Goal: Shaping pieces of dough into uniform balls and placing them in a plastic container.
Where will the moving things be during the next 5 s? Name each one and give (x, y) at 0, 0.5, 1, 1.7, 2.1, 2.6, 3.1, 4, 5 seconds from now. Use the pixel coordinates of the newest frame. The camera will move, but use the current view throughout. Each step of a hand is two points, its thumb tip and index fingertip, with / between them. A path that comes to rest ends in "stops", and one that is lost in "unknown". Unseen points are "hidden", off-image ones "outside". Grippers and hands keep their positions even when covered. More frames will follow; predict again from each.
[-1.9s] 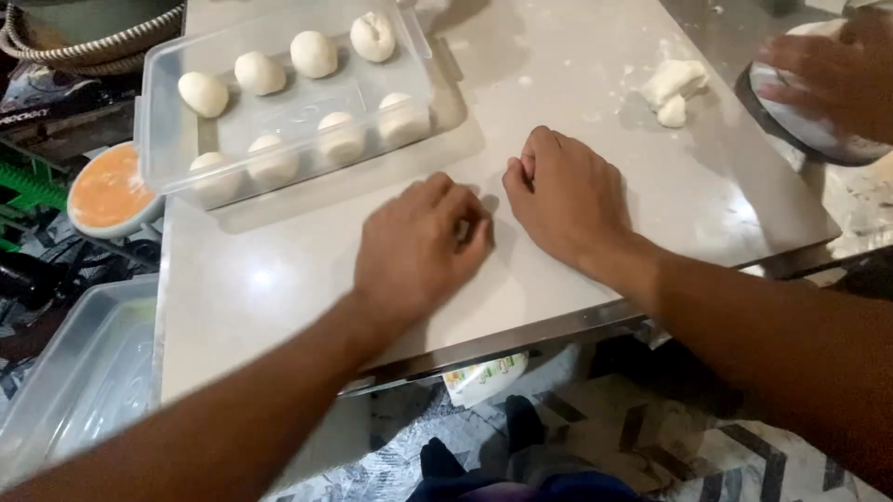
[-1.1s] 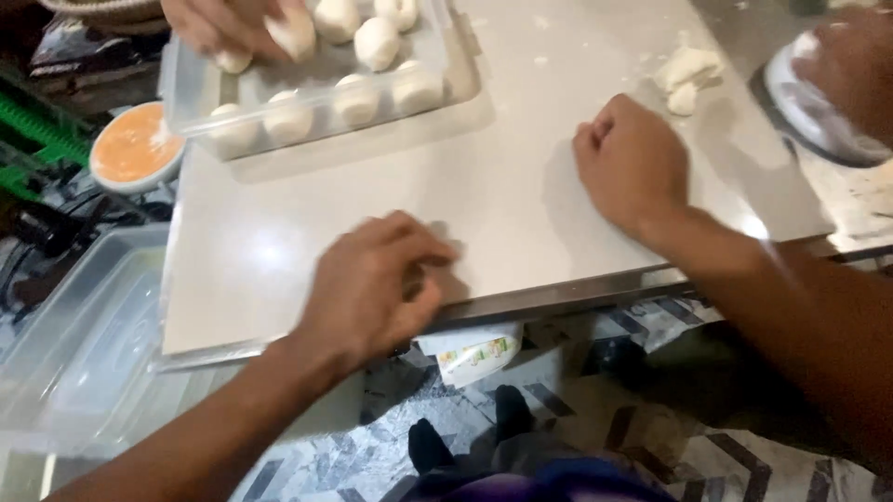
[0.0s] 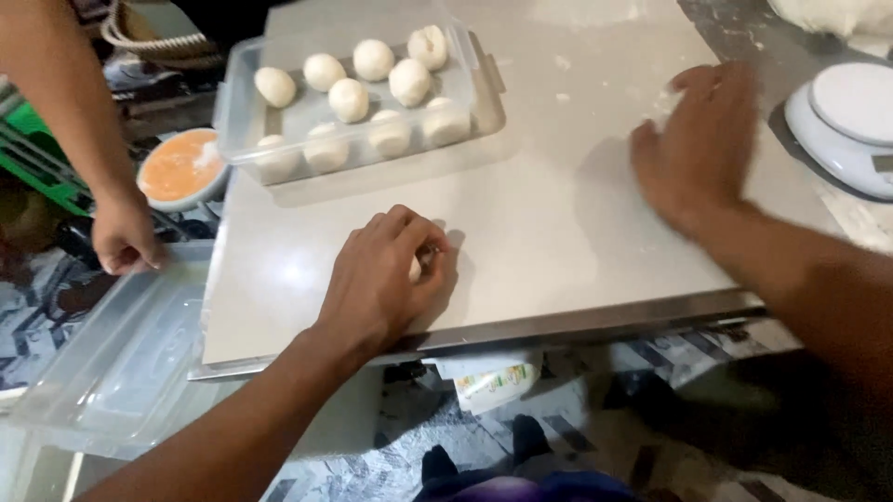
clear plastic container: (356, 98) (356, 98) (356, 98) (368, 112) (274, 252) (148, 484) outside hidden hidden
smooth dough ball: (417, 266) (409, 254) (326, 69) (326, 131) stops
white dough piece: (675, 95) (674, 119) (574, 154) (571, 210) stops
left hand: (447, 267)/(436, 262) (428, 271)/(397, 245) (341, 88)/(306, 55) (287, 158)/(272, 161) (217, 291)/(205, 296) (133, 478)/(127, 495) outside unknown
right hand: (647, 131)/(675, 105) (662, 98)/(688, 97) (551, 149)/(566, 151) (494, 96)/(515, 87) (465, 184)/(479, 181) (420, 271)/(431, 281) (226, 428)/(239, 390) unknown

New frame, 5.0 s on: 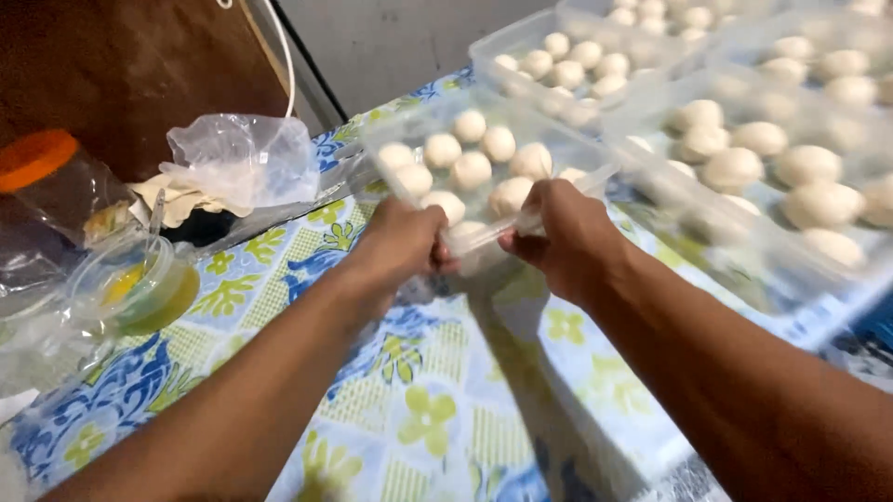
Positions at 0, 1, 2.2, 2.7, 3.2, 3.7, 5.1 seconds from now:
clear plastic container: (481, 174) (479, 125) hidden hidden hidden hidden hidden
left hand: (446, 217)/(450, 241) (454, 254)/(459, 258) unknown
right hand: (527, 201)/(524, 203) (532, 173)/(524, 215) unknown

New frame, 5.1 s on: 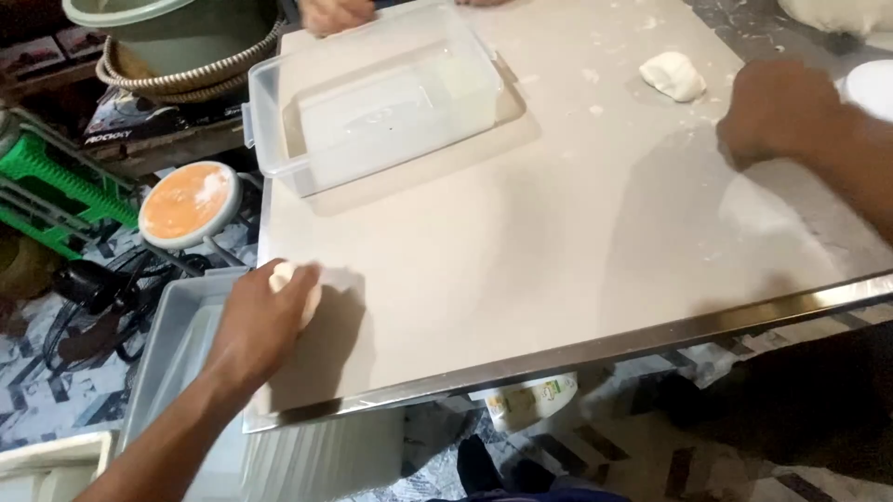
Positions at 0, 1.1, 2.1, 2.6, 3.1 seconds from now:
white dough piece: (290, 283) (351, 255) (340, 288) (358, 293) (375, 298)
white dough piece: hidden (602, 220) (623, 273) (606, 276) (588, 279)
left hand: (309, 268)/(301, 276) (372, 264)/(362, 242) (370, 289)/(366, 269) (456, 256)/(453, 242) (399, 286)/(387, 276)
right hand: (730, 131)/(764, 116) (576, 224)/(607, 159) (598, 277)/(605, 213) (482, 246)/(482, 198) (572, 311)/(572, 253)

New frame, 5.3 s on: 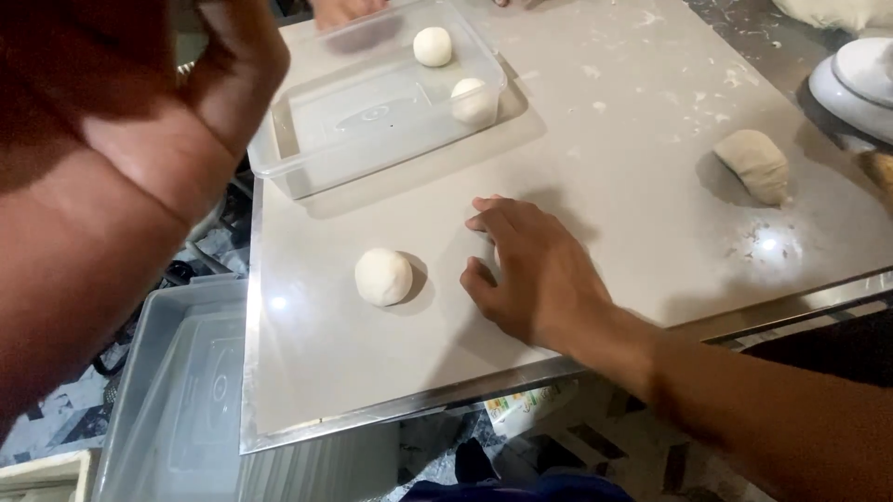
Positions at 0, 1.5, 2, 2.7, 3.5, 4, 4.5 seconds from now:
white dough piece: (384, 276) (406, 257) (382, 291) (348, 340) (276, 160) (279, 163) (317, 211)
white dough piece: hidden (535, 227) (561, 240) (600, 260) (343, 139) (363, 160) (387, 186)
left hand: outside (432, 268)/(422, 255) (481, 361)/(478, 336) (373, 351)/(376, 321) (310, 182)/(289, 158) (284, 177)/(284, 149) (477, 248)/(480, 239)
right hand: (476, 263)/(479, 225) (507, 227)/(519, 172) (506, 344)/(498, 287) (566, 279)/(583, 229) (342, 159)/(360, 120) (334, 185)/(350, 180) (697, 227)/(711, 179)

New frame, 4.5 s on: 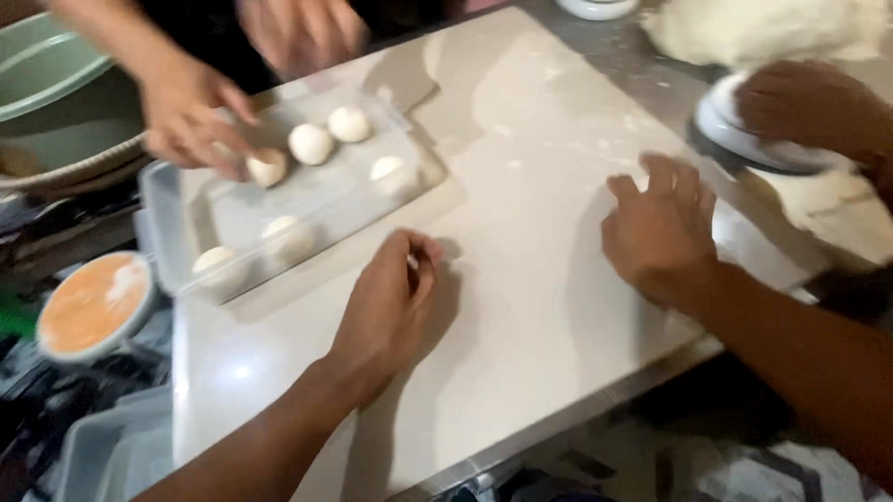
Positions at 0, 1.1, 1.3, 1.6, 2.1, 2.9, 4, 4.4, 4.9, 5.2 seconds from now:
white dough piece: hidden (490, 245) (581, 254) (571, 260) (552, 270) (498, 261) (551, 283) (497, 259) (380, 110) (374, 184)
left hand: (425, 261)/(427, 253) (378, 271)/(373, 235) (377, 268)/(373, 235) (381, 266)/(377, 232) (377, 267)/(371, 235) (369, 261)/(366, 231) (367, 261)/(361, 233) (370, 258)/(363, 228) (376, 260)/(371, 231) (379, 258)/(374, 229)
right hand: (610, 219)/(614, 179) (475, 244)/(487, 191) (558, 268)/(576, 217) (474, 347)/(477, 293) (533, 273)/(549, 201) (478, 262)/(485, 196) (537, 301)/(526, 259) (473, 264)/(496, 236) (377, 122)/(389, 91) (360, 168)/(394, 159)

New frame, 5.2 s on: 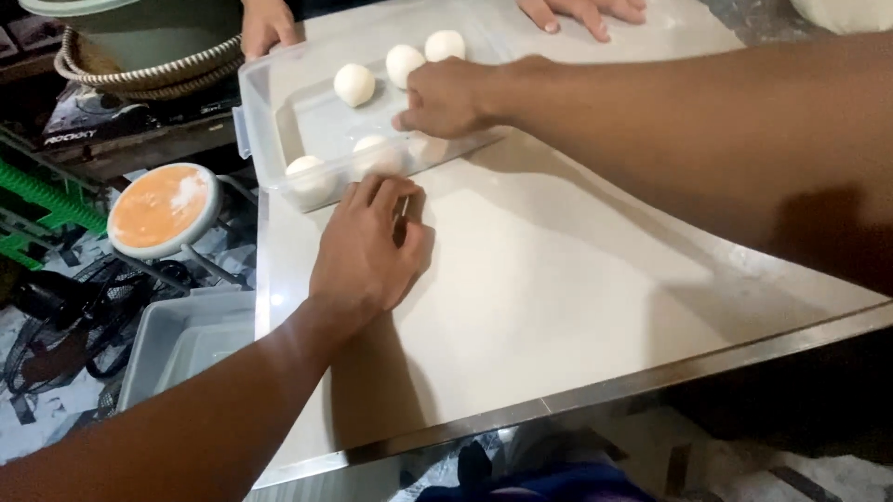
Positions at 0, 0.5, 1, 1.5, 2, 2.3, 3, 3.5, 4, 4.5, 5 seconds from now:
white dough piece: (426, 144) (443, 157) stops
white dough piece: hidden hidden (657, 139) (602, 162) (537, 190) (552, 258) (388, 335) (372, 320) (356, 306) (365, 287) (373, 268)
left hand: (416, 227)/(413, 195) (412, 224)/(410, 194) (410, 223)/(408, 191) (411, 225)/(404, 196) (431, 225)/(411, 221) (581, 315)/(553, 240) (408, 345)/(392, 324) (538, 280)/(512, 273) (390, 320)/(364, 290) (582, 289)/(571, 278) (403, 287)/(384, 257)
right hand: (403, 127)/(439, 121) (692, 107)/(724, 57) (647, 133)/(646, 120) (465, 267)/(493, 231) (513, 104)/(521, 135) (540, 170)/(545, 202) (541, 207)/(560, 207) (511, 205)/(518, 159) (507, 205)/(509, 163) (527, 188)/(529, 154) (538, 185)/(534, 158)

